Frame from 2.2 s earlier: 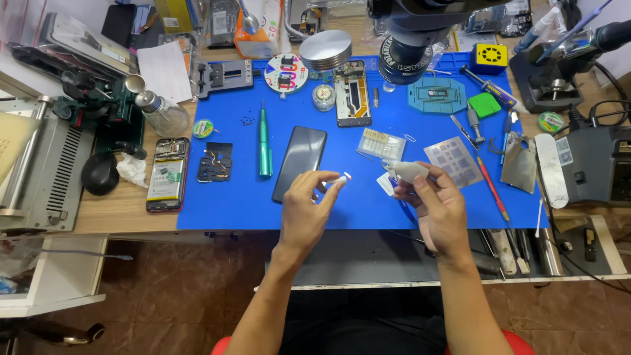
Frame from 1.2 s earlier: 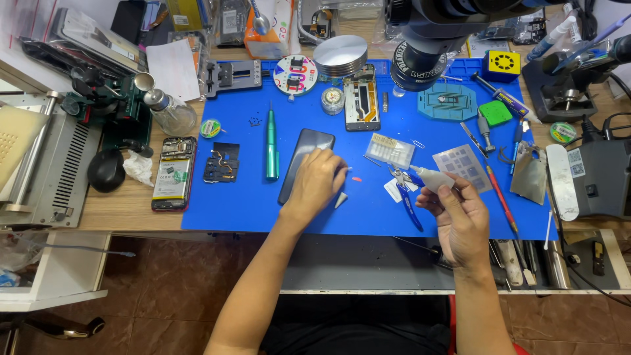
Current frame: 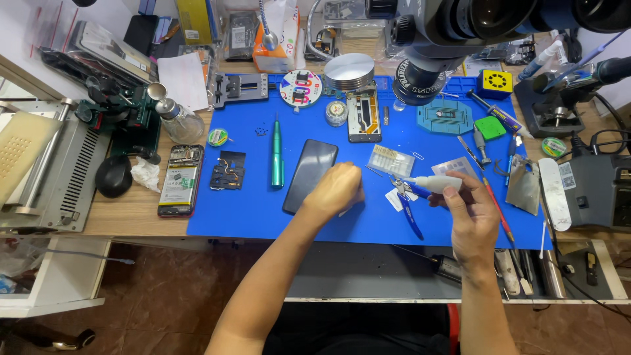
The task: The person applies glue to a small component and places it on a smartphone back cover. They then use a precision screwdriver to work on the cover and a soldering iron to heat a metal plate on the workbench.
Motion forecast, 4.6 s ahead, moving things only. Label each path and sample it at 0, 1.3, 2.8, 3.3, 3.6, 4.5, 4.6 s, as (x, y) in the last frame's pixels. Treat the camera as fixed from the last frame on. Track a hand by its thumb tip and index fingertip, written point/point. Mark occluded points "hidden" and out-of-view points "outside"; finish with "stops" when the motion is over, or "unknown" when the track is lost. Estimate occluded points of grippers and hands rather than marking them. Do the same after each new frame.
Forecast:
white glue bottle: (439, 184) (427, 182) (415, 190) (427, 187) (434, 189) (410, 198) (410, 198)
left hand: (360, 192)/(351, 188) (369, 191)/(367, 178) (365, 189)/(366, 191) (362, 198)/(363, 186) (365, 193)/(365, 190) (370, 200)/(371, 206) (371, 200)/(374, 203)
right hand: (449, 189)/(449, 172) (436, 181)/(427, 172) (420, 190)/(414, 181) (432, 189)/(428, 180) (441, 191)/(434, 182) (413, 200)/(410, 192) (413, 200)/(410, 191)

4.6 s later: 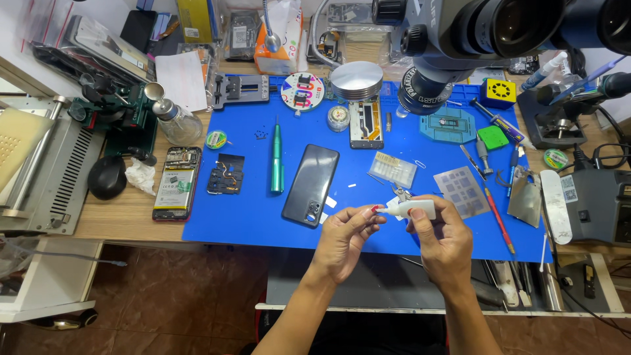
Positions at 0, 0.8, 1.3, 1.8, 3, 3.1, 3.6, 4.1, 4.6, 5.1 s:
white glue bottle: (412, 209) (417, 208) (416, 205) (418, 204) (408, 168) (406, 167) (396, 168) (396, 168) (397, 170) (400, 174)
small red component: (376, 208) (378, 212) (380, 215) (384, 217) (369, 189) (368, 188) (369, 191) (370, 192) (371, 193) (375, 193)
left hand: (372, 210)/(375, 213) (371, 214)/(375, 210) (375, 219)/(383, 207) (378, 221)/(382, 210) (363, 194)/(369, 182) (361, 193)/(368, 183) (366, 195)/(373, 185) (366, 195)/(374, 185) stops
right hand: (416, 212)/(412, 202) (420, 206)/(417, 196) (417, 204)/(414, 197) (422, 202)/(419, 195) (416, 156)/(400, 158) (413, 152)/(397, 157) (398, 159)/(390, 161) (398, 162)/(393, 162) (399, 164)/(394, 164) (398, 169)/(398, 166)

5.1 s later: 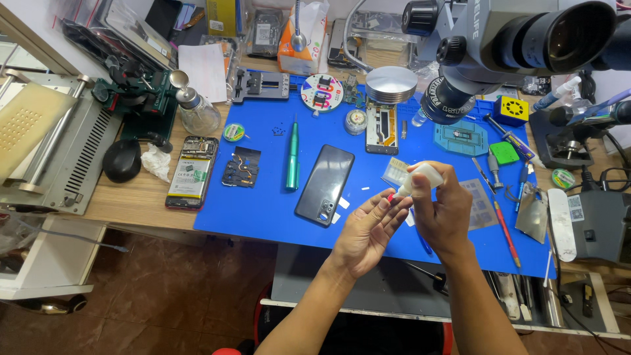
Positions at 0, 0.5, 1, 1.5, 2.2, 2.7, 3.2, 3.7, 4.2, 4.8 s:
white glue bottle: (419, 179) (419, 180) (421, 181) (424, 202) (423, 211) (426, 210) (430, 208) (427, 208) (427, 208) (437, 188)
right hand: (419, 175)/(417, 172) (416, 178)/(416, 174) (420, 181)/(418, 172) (423, 205)/(426, 194) (425, 215)/(425, 207) (429, 214)/(429, 206) (433, 211)/(432, 204) (430, 212)/(428, 202) (429, 212)/(428, 201) (438, 178)/(425, 174)

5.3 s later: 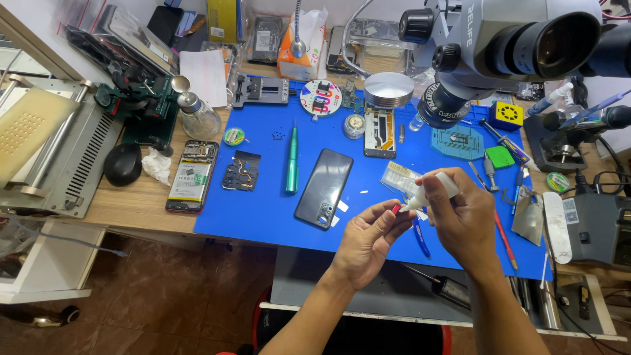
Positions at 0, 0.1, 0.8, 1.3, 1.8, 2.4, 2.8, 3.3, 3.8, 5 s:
white glue bottle: (433, 190) (433, 190) (429, 188) (426, 189) (428, 192) (435, 203) (432, 205) (408, 186) (342, 144) (425, 187)
small red component: (395, 209) (396, 210) (396, 210) (396, 209) (397, 210) (396, 211) (393, 212) (326, 193) (296, 192) (374, 211)
left hand: (391, 213)/(399, 202) (393, 212)/(401, 201) (392, 213)/(399, 201) (392, 213)/(399, 202) (393, 214)/(399, 203) (392, 215)/(398, 205) (389, 216)/(395, 206) (323, 199)/(325, 187) (296, 198)/(291, 186) (367, 209)/(369, 201)
right hand: (431, 176)/(422, 185) (431, 180)/(423, 182) (427, 175)/(420, 185) (439, 166)/(418, 180) (444, 170)/(420, 182) (438, 193)/(423, 192) (435, 196)/(421, 194) (401, 193)/(408, 179) (333, 154)/(342, 141) (427, 193)/(425, 175)

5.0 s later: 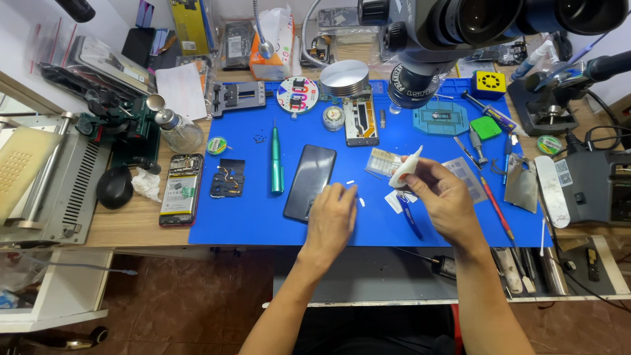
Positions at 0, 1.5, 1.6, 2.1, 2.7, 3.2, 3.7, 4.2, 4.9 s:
white glue bottle: (404, 172) (370, 214) (368, 215) (345, 221) (327, 217) (331, 214) (317, 205) (111, 206) (146, 196)
white conical glue cap: hidden (352, 213) (351, 212) (328, 215) (311, 205) (316, 204) (309, 187) (92, 200) (128, 189)
left hand: (354, 201)/(355, 192) (353, 215)/(357, 207) (358, 218)/(352, 203) (334, 205)/(326, 203) (320, 202)/(316, 198) (330, 193)/(323, 194) (322, 209)/(317, 193) (115, 208)/(107, 206) (155, 200)/(139, 197)
right hand: (406, 177)/(403, 159) (379, 218)/(369, 206) (376, 220)/(369, 206) (347, 229)/(347, 213) (327, 222)/(326, 213) (328, 217)/(330, 207) (326, 212)/(323, 188) (352, 206)/(351, 191) (394, 192)/(393, 183)

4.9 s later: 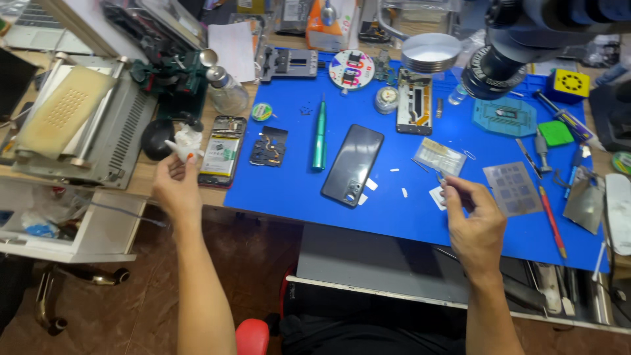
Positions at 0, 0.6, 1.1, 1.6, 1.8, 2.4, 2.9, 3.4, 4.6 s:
small white strip piece: (394, 170) (394, 170) (394, 170) hidden hidden hidden hidden (398, 178) (351, 179)
left hand: (194, 159)/(180, 154) (190, 169)/(181, 167) (406, 181)/(409, 173) (397, 171)/(395, 172) (393, 173)/(391, 172) (399, 176)/(402, 176) (406, 181)/(416, 175) (397, 178)/(397, 169) (351, 176)/(349, 166)
right hand: (448, 186)/(448, 177) (411, 186)/(410, 181) (419, 200)/(414, 192) (423, 204)/(420, 194) (420, 205)/(420, 196) (420, 223)/(421, 208) (418, 224)/(418, 208) (432, 218)/(429, 201) (452, 175)/(454, 171)

